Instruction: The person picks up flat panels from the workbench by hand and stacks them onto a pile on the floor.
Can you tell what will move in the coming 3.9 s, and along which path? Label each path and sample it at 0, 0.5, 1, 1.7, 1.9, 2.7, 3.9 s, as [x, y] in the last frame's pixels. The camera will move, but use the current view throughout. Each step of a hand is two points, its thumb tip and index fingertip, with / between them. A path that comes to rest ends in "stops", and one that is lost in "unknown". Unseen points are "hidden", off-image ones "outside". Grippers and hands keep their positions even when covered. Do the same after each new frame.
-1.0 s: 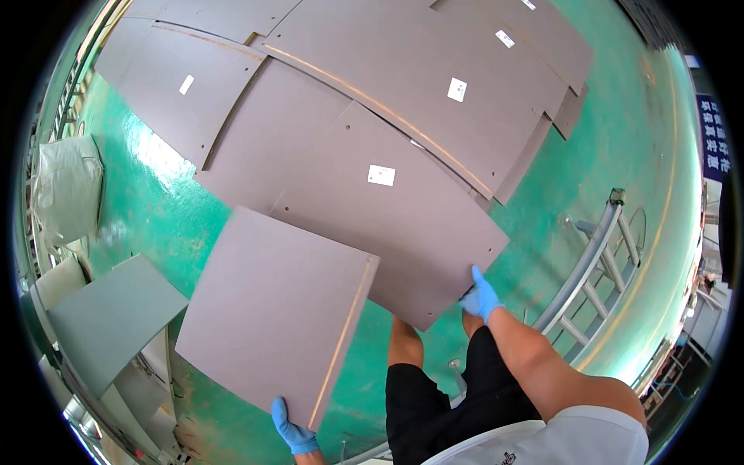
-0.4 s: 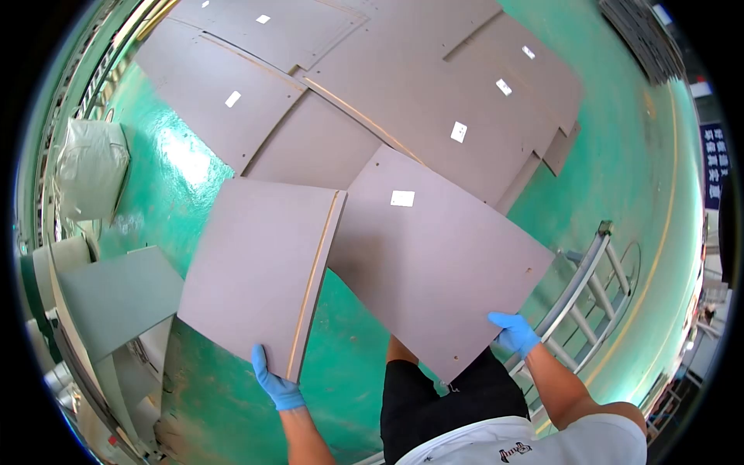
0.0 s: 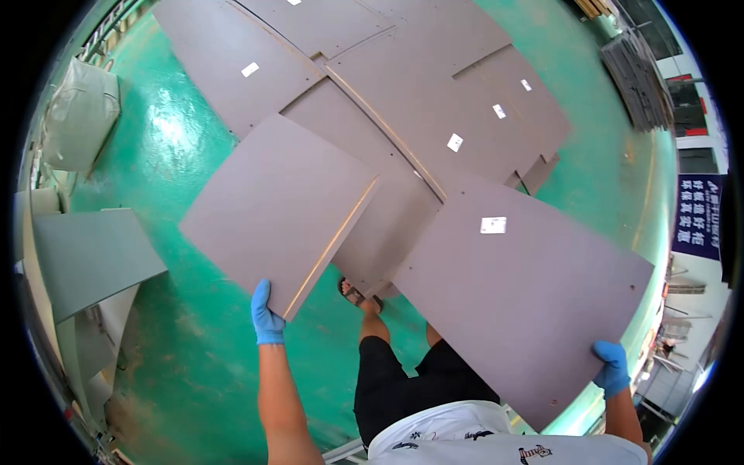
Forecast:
gray panel with tan groove: [279, 214] [344, 214] [358, 193] [355, 178] stops
gray panel with white label and corner holes: [523, 291] [567, 315] [571, 303] [653, 193] [649, 151] [564, 75] [506, 95]
left hand: [259, 283]/[262, 274] [327, 274]/[329, 265] [356, 278]/[353, 287] [518, 257]/[516, 262] [502, 256]/[504, 263] [607, 251]/[606, 254] [624, 223]/[624, 223]
right hand: [594, 344]/[586, 323] [624, 347]/[619, 333] [622, 316]/[615, 309] [676, 202]/[669, 194] [671, 156]/[662, 149] [576, 64]/[567, 64] [530, 119]/[527, 133]

